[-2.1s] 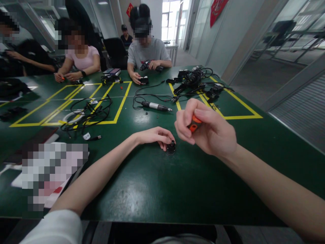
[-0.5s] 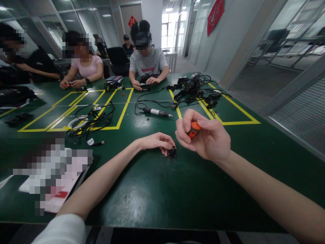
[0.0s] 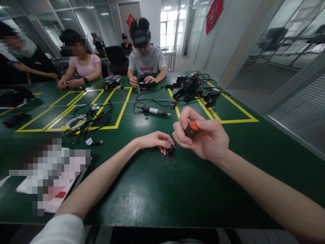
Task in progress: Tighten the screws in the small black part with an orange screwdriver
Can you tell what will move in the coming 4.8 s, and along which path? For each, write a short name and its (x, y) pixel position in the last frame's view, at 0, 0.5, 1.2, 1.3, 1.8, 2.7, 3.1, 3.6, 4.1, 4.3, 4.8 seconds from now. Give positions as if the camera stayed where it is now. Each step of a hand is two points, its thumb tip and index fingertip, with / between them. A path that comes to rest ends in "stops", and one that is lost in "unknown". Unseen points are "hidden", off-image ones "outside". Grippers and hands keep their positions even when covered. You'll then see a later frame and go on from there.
right hand: (193, 121)/(190, 131) (196, 122)/(192, 131) (193, 117)/(194, 137) (195, 115)/(197, 138) (194, 119)/(195, 139) (198, 124)/(194, 130) (198, 117)/(197, 135) (193, 114)/(196, 136) (195, 121)/(193, 135) (194, 116)/(194, 136) (192, 116)/(191, 133)

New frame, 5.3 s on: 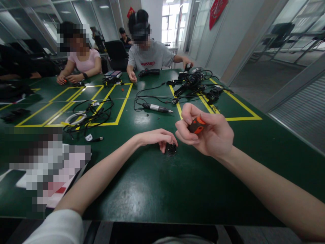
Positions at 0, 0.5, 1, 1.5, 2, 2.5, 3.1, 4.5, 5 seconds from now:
orange and black screwdriver: (196, 126) (197, 125) (200, 123) (201, 123) (200, 123) (200, 121) (201, 122) (197, 125) (198, 121)
right hand: (199, 111)/(192, 125) (201, 106)/(192, 128) (202, 105)/(200, 129) (200, 106)/(200, 132) (195, 109)/(199, 135) (196, 107)/(199, 127) (200, 109)/(201, 132) (199, 112)/(194, 125) (197, 107)/(196, 128)

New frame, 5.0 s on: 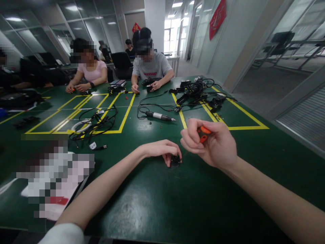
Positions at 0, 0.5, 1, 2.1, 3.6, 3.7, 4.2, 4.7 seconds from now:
orange and black screwdriver: (202, 135) (200, 135) (200, 139) (200, 136) (198, 139) (196, 140) (197, 139) (200, 140)
left hand: (177, 156)/(181, 161) (178, 156)/(182, 160) (181, 157)/(181, 161) (177, 155)/(182, 159) (173, 168)/(176, 157) (172, 168)/(176, 156) (172, 168)/(175, 157) (172, 167)/(179, 156)
right hand: (200, 121)/(201, 141) (196, 118)/(199, 146) (194, 124)/(197, 145) (199, 120)/(196, 139) (201, 127)/(196, 138) (199, 127)/(194, 140) (203, 128)/(194, 138) (205, 125)/(196, 141)

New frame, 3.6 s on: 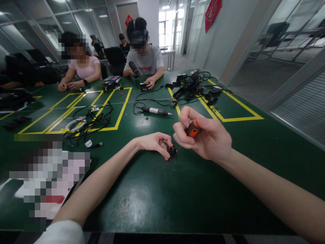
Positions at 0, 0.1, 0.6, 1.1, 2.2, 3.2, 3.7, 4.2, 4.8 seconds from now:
orange and black screwdriver: (192, 129) (191, 131) (192, 130) (194, 130) (193, 129) (195, 127) (196, 130) (198, 131) (195, 123)
left hand: (170, 161)/(173, 151) (169, 162)/(173, 150) (169, 161)/(173, 151) (170, 161)/(176, 149) (169, 161)/(175, 150) (170, 160)/(174, 152) (170, 163)/(177, 152) (171, 164)/(178, 154) (172, 165)/(178, 156)
right hand: (195, 117)/(190, 129) (193, 117)/(189, 131) (197, 118)/(189, 129) (199, 114)/(191, 132) (195, 115)/(190, 131) (198, 109)/(190, 131) (197, 110)/(190, 136) (195, 111)/(195, 143) (199, 112)/(195, 125)

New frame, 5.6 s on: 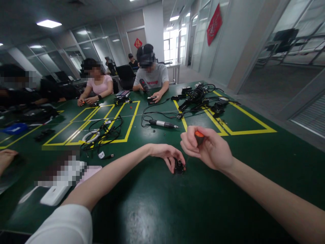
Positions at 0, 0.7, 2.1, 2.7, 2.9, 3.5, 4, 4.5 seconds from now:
orange and black screwdriver: (198, 138) (199, 148) (199, 133) (190, 125) (190, 125) (190, 127) stops
small black part: (179, 167) (179, 165) (181, 158) (176, 152) stops
left hand: (176, 160)/(184, 166) (177, 164)/(184, 165) (185, 168)/(182, 157) (181, 158)/(178, 152) (182, 157)/(177, 154) stops
right hand: (194, 127)/(198, 147) (196, 135)/(195, 152) (195, 122)/(197, 137) (175, 120)/(186, 122) (176, 123)/(184, 126) (182, 138)/(186, 135) (185, 144)/(183, 140) (180, 144)/(182, 140)

